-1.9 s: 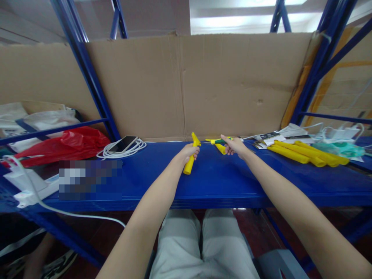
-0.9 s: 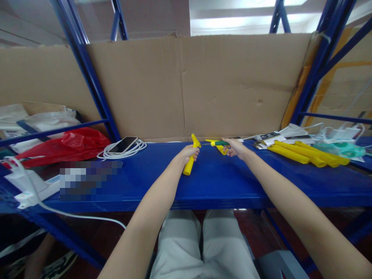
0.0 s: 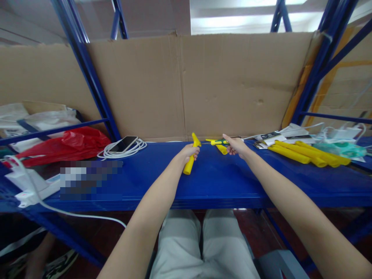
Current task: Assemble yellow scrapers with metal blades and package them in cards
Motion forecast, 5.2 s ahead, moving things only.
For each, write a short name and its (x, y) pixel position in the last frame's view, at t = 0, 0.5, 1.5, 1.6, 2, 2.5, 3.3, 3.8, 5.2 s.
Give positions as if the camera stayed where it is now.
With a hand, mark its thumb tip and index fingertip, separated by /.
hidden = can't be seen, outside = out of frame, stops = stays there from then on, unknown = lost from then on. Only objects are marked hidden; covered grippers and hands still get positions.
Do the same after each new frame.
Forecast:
yellow plastic scraper: (191, 154) (191, 154) (191, 155) (191, 155) (190, 153) (192, 154) (196, 154) stops
green and yellow screwdriver: (218, 143) (218, 143) (218, 143) (218, 143) (220, 149) (212, 156) (215, 158) stops
left hand: (200, 151)/(201, 147) (199, 151)/(201, 147) (199, 151)/(200, 147) (199, 151)/(200, 147) (197, 150)/(197, 146) (199, 151)/(200, 146) (203, 154)/(210, 145) (204, 152)/(210, 143) (207, 156)/(215, 148)
right hand: (223, 135)/(223, 143) (223, 135)/(223, 143) (223, 137)/(223, 144) (223, 137)/(223, 143) (222, 139)/(223, 146) (217, 161)/(217, 156) (237, 144)/(234, 144) (238, 149)/(235, 145) (234, 153)/(233, 155)

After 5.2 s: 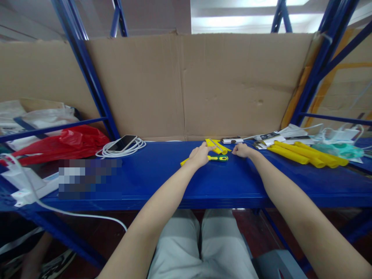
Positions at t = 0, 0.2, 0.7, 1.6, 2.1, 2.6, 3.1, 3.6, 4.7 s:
left hand: (207, 156)/(215, 148) (206, 155)/(214, 147) (206, 154)/(215, 147) (206, 154)/(215, 147) (206, 154)/(217, 148) (206, 152)/(214, 145) (205, 154)/(216, 140) (204, 153)/(214, 140) (208, 151)/(205, 138)
right hand: (233, 153)/(232, 155) (228, 148)/(228, 151) (216, 147)/(218, 149) (217, 147)/(217, 149) (218, 149)/(218, 150) (219, 143)/(219, 141) (219, 144)/(217, 140) (223, 140)/(220, 138) (241, 148)/(237, 146)

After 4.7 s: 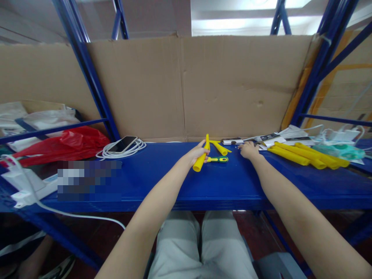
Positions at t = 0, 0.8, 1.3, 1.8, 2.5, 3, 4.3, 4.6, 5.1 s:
green and yellow screwdriver: (214, 160) (214, 160) (214, 160) (214, 160) (214, 160) (214, 160) (215, 158) (221, 152) (230, 136)
left hand: (208, 152)/(205, 139) (210, 155)/(209, 142) (212, 157)/(212, 144) (210, 154)/(211, 143) (213, 155)/(212, 143) (214, 155)/(212, 142) (204, 151)/(201, 139) stops
right hand: (242, 149)/(237, 147) (239, 149)/(236, 148) (237, 149)/(236, 147) (231, 142)/(229, 144) (216, 142)/(217, 144) (216, 142)/(217, 139) (218, 161)/(215, 159) (224, 154)/(223, 151) (232, 129)/(235, 132)

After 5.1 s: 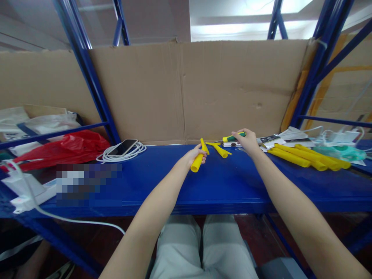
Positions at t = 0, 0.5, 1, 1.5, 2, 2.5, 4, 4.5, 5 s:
green and yellow screwdriver: (230, 139) (229, 138) (228, 139) (228, 139) (230, 140) (229, 143) (223, 141) (224, 140) (223, 143)
right hand: (232, 132)/(235, 135) (231, 131)/(234, 134) (230, 132)/(234, 135) (231, 132)/(234, 135) (231, 133)/(236, 137) (232, 137)/(235, 140) (224, 138)/(231, 139) (226, 140)/(230, 136) (226, 137)/(229, 144)

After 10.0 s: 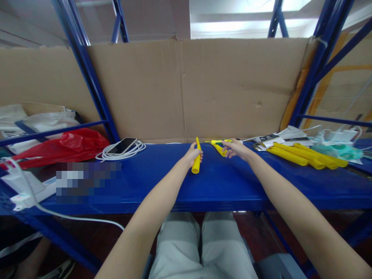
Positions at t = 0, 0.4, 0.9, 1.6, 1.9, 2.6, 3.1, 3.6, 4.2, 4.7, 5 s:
right hand: (220, 141)/(223, 142) (222, 136)/(226, 145) (224, 136)/(226, 144) (223, 137)/(224, 142) (224, 137)/(225, 143) (224, 136)/(225, 142) (223, 136)/(225, 145) (221, 138)/(224, 141) (225, 133)/(228, 144) stops

